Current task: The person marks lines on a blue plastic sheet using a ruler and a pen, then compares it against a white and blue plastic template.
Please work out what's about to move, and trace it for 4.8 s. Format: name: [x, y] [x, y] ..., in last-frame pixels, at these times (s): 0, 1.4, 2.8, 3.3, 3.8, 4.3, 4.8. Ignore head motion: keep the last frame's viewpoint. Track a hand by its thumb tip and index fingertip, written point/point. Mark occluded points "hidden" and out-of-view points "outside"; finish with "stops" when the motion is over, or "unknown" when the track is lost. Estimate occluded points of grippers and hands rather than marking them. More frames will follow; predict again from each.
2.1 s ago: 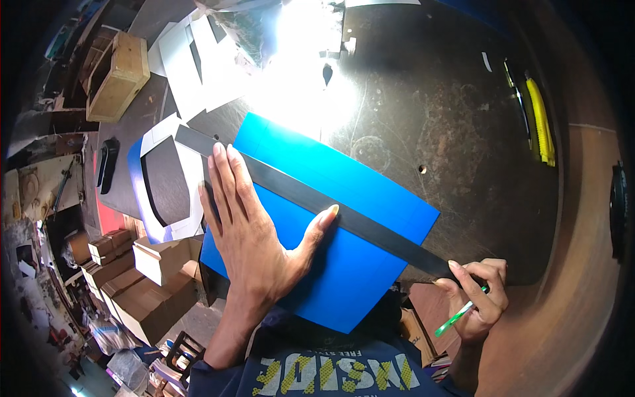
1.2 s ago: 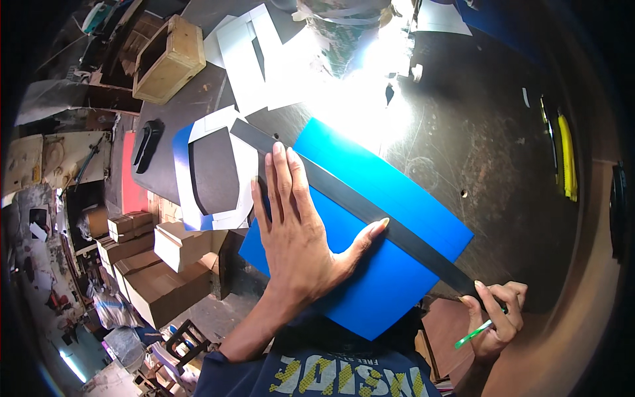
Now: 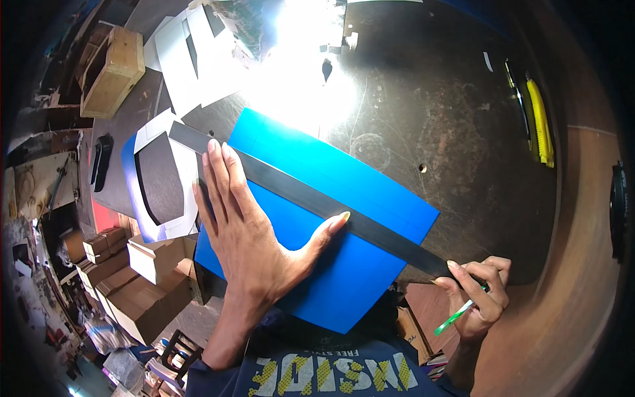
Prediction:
blue plastic sheet: [319, 223] [319, 223] [319, 223] [319, 223] [324, 224] [365, 197] [361, 191]
green and white pen: [459, 313] [456, 220] [445, 214] [478, 219] [437, 318] [555, 207] [565, 193]
black straightedge strip: [337, 212] [310, 204] [330, 208] [343, 214] [365, 254] [487, 108] [487, 108]
long steel ruler: hidden hidden hidden [565, 173] [565, 173] [559, 138] [560, 133]
left hand: [330, 215]/[229, 143] [340, 215]/[226, 142] [334, 208]/[226, 140] [331, 212]/[226, 143] [357, 245]/[271, 159] [381, 245]/[354, 147] [298, 251]/[258, 136]
right hand: [436, 278]/[451, 261] [398, 215]/[406, 197] [386, 219]/[384, 209] [431, 231]/[425, 229] [426, 301]/[443, 283] [547, 193]/[554, 189] [566, 181]/[563, 189]

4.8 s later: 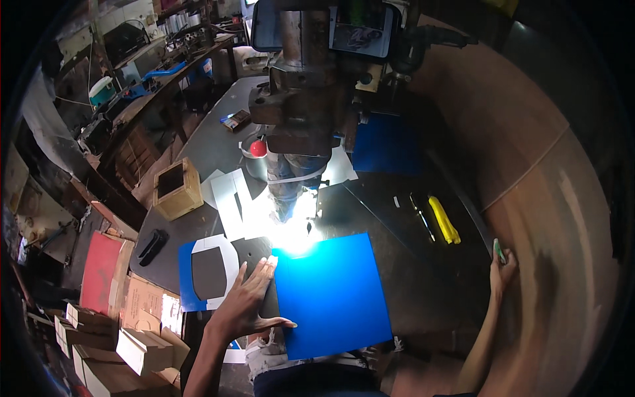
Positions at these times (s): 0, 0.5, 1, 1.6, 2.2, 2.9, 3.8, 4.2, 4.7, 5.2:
blue plastic sheet: [329, 294] [335, 290] [335, 290] [335, 290] [335, 290] [335, 290] [341, 311] [342, 308] [343, 308] [340, 303]
green and white pen: [498, 251] [472, 284] [461, 285] [460, 285] [462, 284] [462, 285] [467, 285] [443, 282] [406, 313] [406, 316]
long steel ruler: [474, 213] [415, 276] [405, 284] [406, 282] [410, 282] [409, 281] [390, 290] [364, 288] [346, 284] [338, 283]
left hand: [292, 329]/[272, 261] [229, 117]/[217, 101] [276, 12]/[258, 13] [273, 16]/[260, 14] [300, 23]/[266, 16] [294, 23]/[267, 13] [303, 328]/[284, 258] [294, 302]/[288, 266] [295, 310]/[304, 298] [296, 311]/[304, 299]
right hand: [493, 243]/[497, 250] [459, 271]/[472, 284] [445, 272]/[462, 284] [445, 271]/[460, 285] [447, 271]/[462, 284] [447, 271]/[462, 284] [453, 275]/[467, 283] [419, 277]/[444, 279] [381, 304]/[388, 285] [382, 301]/[387, 286]

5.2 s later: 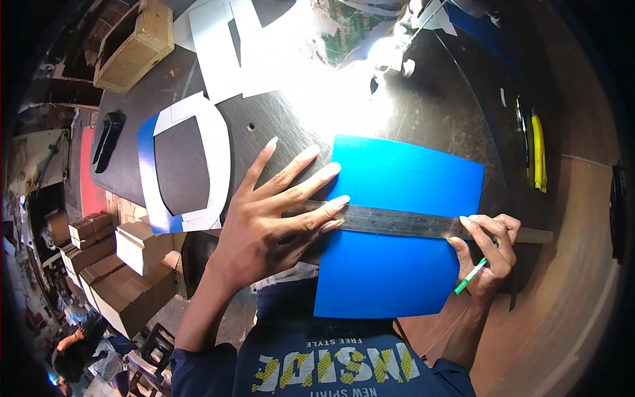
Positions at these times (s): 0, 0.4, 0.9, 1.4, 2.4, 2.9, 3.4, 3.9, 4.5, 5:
blue plastic sheet: [399, 228] [399, 228] [399, 228] [399, 228] [399, 228] [399, 228] [399, 228] [399, 228] [404, 210] [406, 189]
green and white pen: [473, 273] [475, 273] [476, 274] [477, 274] [448, 178] [446, 180] [446, 183] [443, 185] [514, 234] [502, 256]
long steel ruler: [429, 225] [428, 225] [428, 226] [428, 226] [421, 224] [419, 223] [419, 224] [425, 225] [433, 206] [425, 248]
left hand: [328, 227]/[345, 211] [329, 229]/[347, 211] [329, 229]/[348, 211] [331, 230]/[349, 210] [330, 230]/[351, 208] [329, 229]/[348, 208] [329, 229]/[349, 209] [329, 233]/[346, 209] [331, 236]/[328, 116] [320, 244]/[337, 209]
right hand: [449, 235]/[463, 216] [450, 235]/[464, 217] [451, 234]/[465, 217] [452, 234]/[464, 218] [386, 202]/[395, 184] [385, 202]/[398, 184] [383, 203]/[398, 186] [394, 202]/[403, 193] [490, 232]/[508, 228] [485, 233]/[500, 247]

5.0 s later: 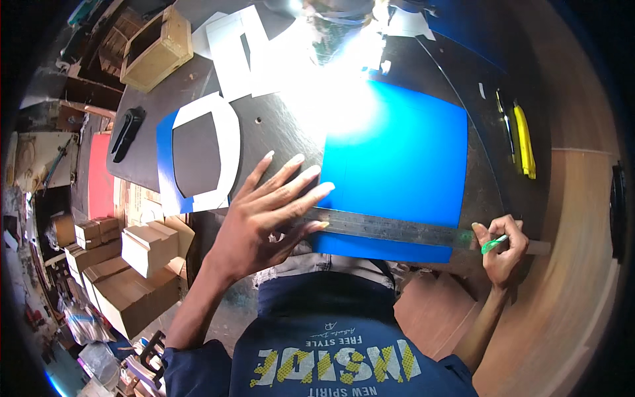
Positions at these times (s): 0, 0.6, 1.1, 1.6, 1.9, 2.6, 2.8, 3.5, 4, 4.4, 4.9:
blue plastic sheet: [393, 174] [391, 169] [391, 169] [391, 169] [391, 169] [391, 169] [391, 169] [391, 169] [391, 169] [391, 169] [334, 197]
green and white pen: [496, 242] [458, 280] [457, 282] [460, 282] [460, 282] [423, 208] [417, 199] [420, 202] [420, 212] [511, 241] [523, 249]
long steel ruler: [417, 232] [376, 224] [368, 218] [366, 216] [365, 215] [376, 224] [374, 222] [372, 224] [370, 226] [408, 237] [512, 167]
left hand: [318, 227]/[332, 192] [317, 241]/[333, 224] [319, 241]/[332, 225] [317, 243]/[332, 225] stops
right hand: [478, 221]/[494, 234] [427, 254]/[443, 232] [429, 254]/[443, 234] [429, 254]/[443, 234] [429, 254]/[443, 233] [396, 212]/[398, 207] [368, 218]/[381, 204] [368, 218]/[385, 204] [368, 220]/[374, 210] [489, 250]/[502, 225] [515, 227]/[523, 237]

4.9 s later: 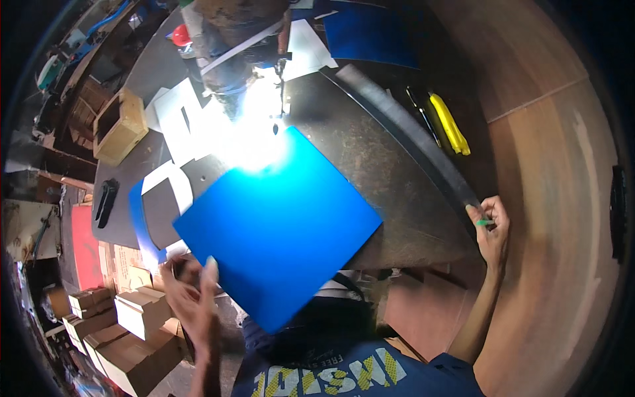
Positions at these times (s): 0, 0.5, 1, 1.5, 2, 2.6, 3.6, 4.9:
blue plastic sheet: [278, 226] [275, 239] [276, 248] [286, 246] stops
green and white pen: [484, 222] [463, 206] [431, 287] [400, 302] [399, 306] [393, 303] stops
black straightedge strip: [412, 149] [412, 149] [335, 219] [311, 233] [306, 230] [310, 233] stops
long steel ruler: [433, 151] [434, 140] [426, 138] stops
left hand: [214, 263]/[193, 245] [241, 222]/[222, 185] [289, 243]/[244, 203] [291, 224]/[236, 185] [289, 224]/[233, 187] unknown
right hand: [469, 205]/[481, 211] [448, 196]/[459, 194] [402, 253]/[411, 252] [376, 282]/[381, 254] stops

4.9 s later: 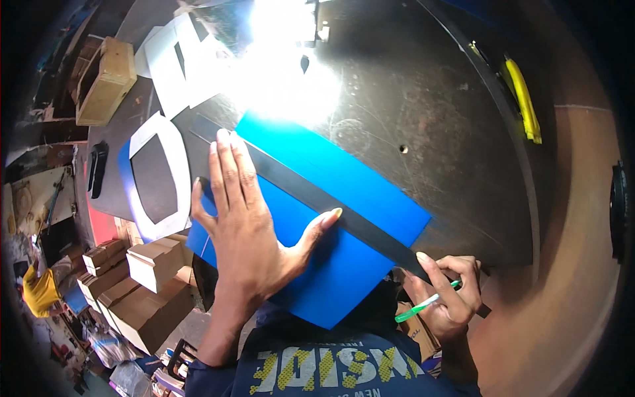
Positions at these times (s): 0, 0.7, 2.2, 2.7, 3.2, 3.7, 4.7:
blue plastic sheet: [310, 218] [310, 218] [310, 218] [310, 218] [314, 213] [334, 190] [328, 156]
green and white pen: [427, 303] [478, 303] [419, 190] [460, 233] [447, 285] [532, 189] [524, 177]
black straightedge strip: [339, 211] [339, 202] [338, 199] [347, 206] [362, 220] [445, 73] [445, 73]
long steel ruler: [516, 121] [516, 121] [516, 121] [516, 121] [516, 121] [524, 129] [513, 137]
white and blue frame template: [155, 177] [155, 177] [155, 177] [155, 177] [155, 177] [180, 185] [170, 206]
left hand: [326, 211]/[235, 140] [333, 210]/[238, 135] [336, 208]/[241, 132] [331, 208]/[237, 135] [345, 220]/[255, 142] [313, 208]/[256, 163] unknown
right hand: [414, 276]/[423, 252] [457, 270]/[455, 248] [364, 197]/[365, 190] [416, 233]/[416, 227] [444, 276]/[457, 261] [517, 187]/[536, 177] [526, 171]/[528, 188]

